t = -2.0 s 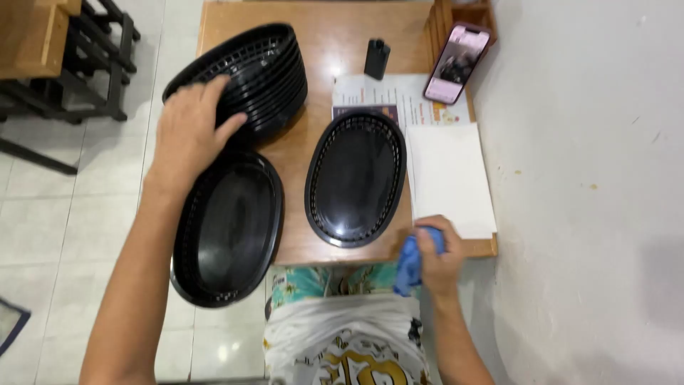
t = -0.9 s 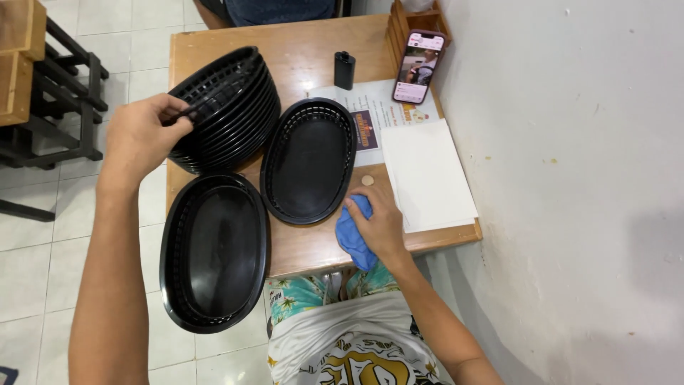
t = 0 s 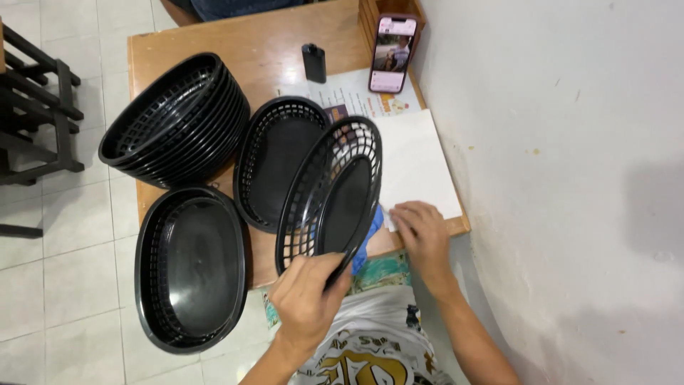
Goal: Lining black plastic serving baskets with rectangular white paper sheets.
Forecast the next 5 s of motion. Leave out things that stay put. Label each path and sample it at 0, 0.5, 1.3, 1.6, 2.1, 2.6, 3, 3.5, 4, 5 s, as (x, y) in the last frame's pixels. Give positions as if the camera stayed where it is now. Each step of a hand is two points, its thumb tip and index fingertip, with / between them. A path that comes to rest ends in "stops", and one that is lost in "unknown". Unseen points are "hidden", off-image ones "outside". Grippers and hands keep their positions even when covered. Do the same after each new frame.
blue cloth: (370, 233) (370, 233) (370, 233) (370, 233) (370, 233) (332, 216) (264, 47) (259, 77) stops
black oval lattice basket: (331, 201) (350, 211) (362, 211) (348, 241) (349, 218) (274, 290) (305, 278) (328, 247) (347, 229) (339, 225)
white paper sheet: (417, 166) (411, 168) (397, 157) (376, 183) (358, 245) (295, 327) (328, 316) (354, 284) (355, 258) (345, 240)
left hand: (349, 260)/(343, 257) (322, 277)/(316, 270) (400, 255)/(378, 228) (329, 273)/(328, 269) (307, 249)/(310, 226) (246, 338)/(239, 310) (284, 317)/(277, 285) (302, 283)/(292, 244) (290, 232)/(282, 211) (360, 246)/(373, 221)
right hand: (395, 217)/(391, 211) (414, 198)/(420, 204) (400, 203)/(402, 199) (370, 240)/(367, 236) (420, 253)/(405, 248) (355, 235)/(351, 209) (272, 55)/(277, 35) (379, 238)/(398, 197) (385, 232)/(393, 240) (374, 219)/(382, 227)

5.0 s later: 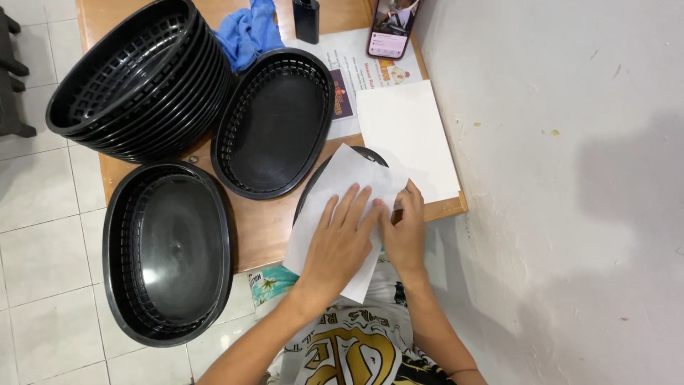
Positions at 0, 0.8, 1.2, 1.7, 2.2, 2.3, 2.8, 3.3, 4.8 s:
black oval lattice basket: (342, 209) (341, 211) (338, 216) (342, 222) (343, 220) (344, 223) (350, 219) (337, 216) (336, 217)
white paper sheet: (344, 221) (347, 214) (347, 229) (346, 235) (348, 234) (348, 231) (352, 215) (338, 216) (343, 202)
left hand: (363, 231)/(378, 205) (370, 217)/(361, 183) (373, 231)/(364, 195) (374, 281)/(354, 255) (358, 305)/(363, 285) (359, 294)/(363, 290) (361, 286)/(360, 270) (363, 296)/(353, 239) (117, 102)/(110, 107)
right hand: (378, 202)/(386, 210) (403, 13)/outside outside outside outside outside (423, 12)/outside (353, 186)/(355, 158) (404, 204)/(399, 193)

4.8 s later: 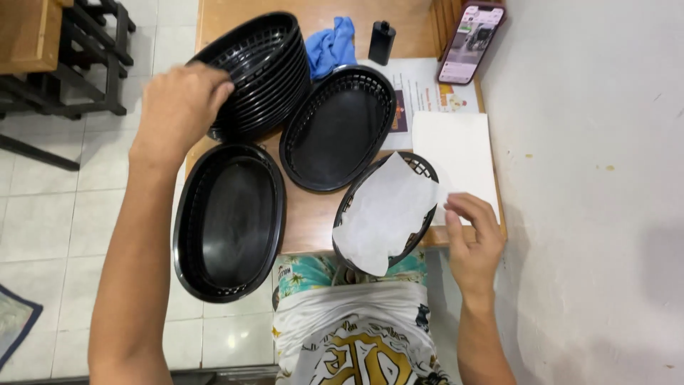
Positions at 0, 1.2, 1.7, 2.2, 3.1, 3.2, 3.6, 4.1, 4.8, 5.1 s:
black oval lattice basket: (244, 56) (402, 202) (394, 201) (391, 204) (386, 220) (386, 220) hidden hidden hidden hidden
black oval lattice basket: hidden (243, 68) (243, 68) (243, 68) (243, 68) (243, 68) (243, 68) (243, 68) (244, 67) (231, 54)
white paper sheet: (454, 166) (454, 166) (454, 166) (467, 179) (414, 184) (409, 188) (396, 205) (388, 210) (377, 209) (377, 209)
left hand: (229, 86)/(221, 90) (430, 248)/(421, 228) (441, 243)/(418, 221) (429, 245)/(412, 212) (364, 229)/(388, 211) (361, 238)/(374, 227) (346, 245)/(360, 238) (342, 254)/(357, 232) (220, 108)/(224, 97) (222, 84)/(213, 78)
right hand: (452, 211)/(449, 200) (457, 239)/(459, 214) (470, 242)/(467, 237) (472, 238)/(473, 235) (384, 235)/(387, 233) (384, 237)/(388, 237) (397, 240)/(400, 226) (429, 202)/(430, 187) (478, 218)/(479, 203) (484, 224)/(482, 211)

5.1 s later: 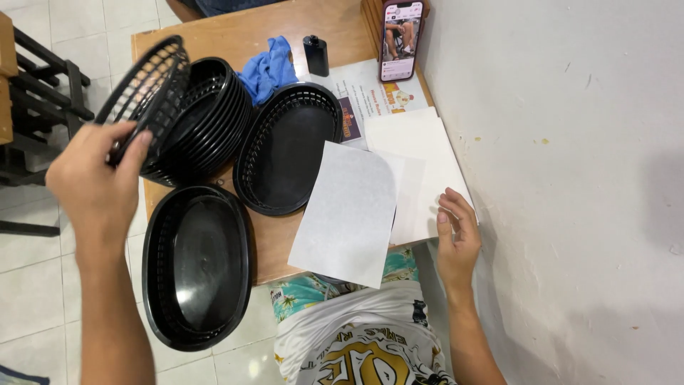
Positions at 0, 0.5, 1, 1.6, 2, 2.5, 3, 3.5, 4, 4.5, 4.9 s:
black oval lattice basket: (144, 102) (352, 205) (350, 208) (343, 217) (340, 220) (336, 222) (327, 225) (327, 225) (327, 225) hidden hidden
white paper sheet: (423, 176) (423, 176) (423, 176) (423, 176) (423, 176) (409, 179) (368, 186) (324, 212) (331, 222) stops
left hand: (145, 132)/(134, 128) (369, 238)/(375, 244) (372, 225)/(360, 196) (369, 239)/(359, 208) (366, 242)/(358, 212) (367, 240)/(360, 216) (310, 227)/(309, 191) (295, 233)/(304, 218) (295, 240)/(306, 223) (297, 242)/(309, 228) (301, 239)/(301, 218)
right hand: (442, 214)/(439, 201) (452, 214)/(442, 208) (429, 210)/(422, 204) (402, 243)/(393, 226) (402, 234)/(401, 229) (415, 215)/(415, 213) (349, 234)/(348, 233) (328, 274)/(324, 259) (372, 168)/(376, 161) (384, 164)/(387, 175) (386, 166)/(387, 172)

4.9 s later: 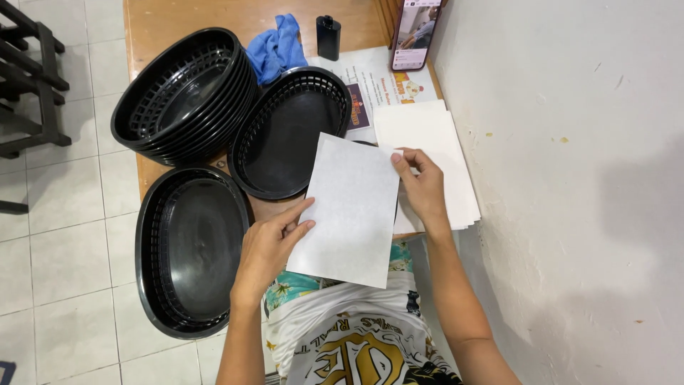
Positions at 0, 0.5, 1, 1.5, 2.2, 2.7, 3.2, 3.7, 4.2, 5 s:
small black vape device: (328, 37) (332, 36) (345, 89) (391, 325) (403, 305) (476, 288) (397, 310) (403, 316) (403, 330) hidden
left hand: (310, 225)/(310, 203) (277, 309)/(260, 271) (312, 341)/(321, 344) (318, 302)/(304, 332) (320, 300)/(307, 331) (320, 301)/(308, 330) (317, 300)/(307, 330) (318, 299)/(308, 328) (357, 290)/(352, 284) (314, 255)/(305, 220)
right hand: (396, 155)/(396, 161) (325, 47)/(351, 13) (341, 79)/(342, 58) (372, 333)/(373, 336) (398, 321)/(393, 317) (455, 304)/(473, 290) (419, 351)/(389, 364) (422, 355)/(397, 364) (383, 330)/(380, 325) (428, 381)/(380, 373)

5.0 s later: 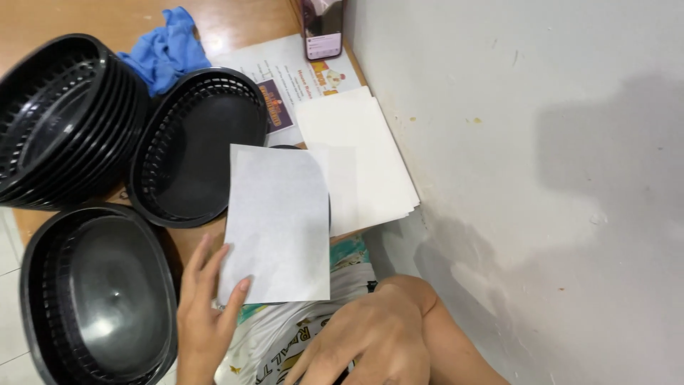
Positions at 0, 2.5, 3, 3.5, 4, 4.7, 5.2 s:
black oval lattice basket: (48, 118) outside (243, 230) (241, 213) (286, 207) (285, 216) (285, 217)
small black vape device: hidden (350, 271) (287, 74) (270, 68) stops
left hand: (245, 284)/(229, 248) outside (223, 359)/(225, 344) (260, 335)/(261, 314) (302, 285)/(303, 277) (313, 287)/(308, 274) (314, 250)/(303, 227)
right hand: outside (331, 280)/(328, 266) (282, 80)/(285, 64) (296, 73)/(304, 50) (303, 124)/(290, 118) (293, 146)/(281, 138) (291, 148)/(279, 137)

